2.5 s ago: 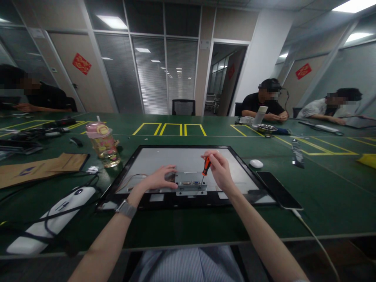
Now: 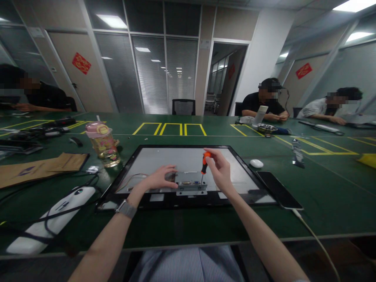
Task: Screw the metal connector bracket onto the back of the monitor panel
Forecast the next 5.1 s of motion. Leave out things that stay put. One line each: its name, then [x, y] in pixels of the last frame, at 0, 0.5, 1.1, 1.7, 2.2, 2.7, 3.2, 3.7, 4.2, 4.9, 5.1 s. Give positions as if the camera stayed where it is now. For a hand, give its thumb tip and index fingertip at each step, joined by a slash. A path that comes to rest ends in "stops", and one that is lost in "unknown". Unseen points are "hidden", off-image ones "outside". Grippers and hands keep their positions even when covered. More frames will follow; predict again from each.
orange and black screwdriver: [204, 167] [206, 167] [205, 167] [204, 167] [203, 167] [204, 168] [203, 168] [203, 168] [197, 168] [193, 168] [193, 170]
right hand: [208, 158]/[204, 151] [212, 155]/[206, 155] [208, 157]/[206, 149] [205, 159]/[203, 152] [205, 161]/[203, 151] [205, 161]/[203, 151] [205, 161]/[201, 151] [203, 161]/[202, 151] [200, 162]/[202, 153] [197, 165]/[193, 157] [200, 162]/[196, 159]

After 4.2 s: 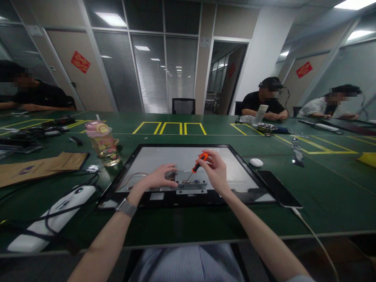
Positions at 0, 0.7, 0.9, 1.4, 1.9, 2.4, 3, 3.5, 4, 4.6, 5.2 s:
right hand: [200, 161]/[203, 152] [197, 164]/[193, 156] [200, 161]/[196, 158] [202, 158]/[197, 154] [203, 158]/[196, 155] [198, 163]/[194, 160] [198, 164]/[195, 152] [199, 163]/[193, 154] stops

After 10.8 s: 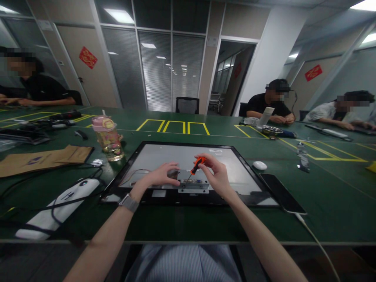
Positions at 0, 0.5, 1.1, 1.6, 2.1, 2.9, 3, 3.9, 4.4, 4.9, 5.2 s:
orange and black screwdriver: [196, 168] [196, 169] [196, 169] [195, 167] [188, 168] [191, 166] stops
right hand: [200, 165]/[197, 157] [200, 165]/[198, 157] [198, 166]/[197, 157] [201, 165]/[197, 156] [193, 165]/[185, 158] [195, 163]/[190, 151] [194, 164]/[190, 151] [195, 167]/[193, 152] [196, 166]/[194, 152] [198, 165]/[195, 158] [199, 162]/[192, 155]

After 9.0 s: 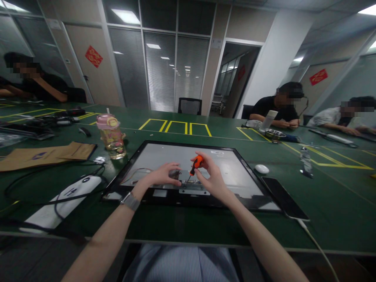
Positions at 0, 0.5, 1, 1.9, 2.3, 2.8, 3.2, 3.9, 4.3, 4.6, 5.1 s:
orange and black screwdriver: [194, 167] [193, 168] [192, 168] [193, 167] [198, 164] [208, 165] [208, 165] [207, 168] [209, 167] stops
right hand: [196, 171]/[196, 152] [195, 170]/[195, 153] [193, 172]/[193, 154] [194, 171]/[195, 152] [203, 164]/[204, 148] [206, 162]/[207, 151] [206, 162]/[206, 152] [207, 163]/[205, 156] [212, 157]/[205, 152] [211, 160]/[211, 155] [214, 161]/[211, 152]

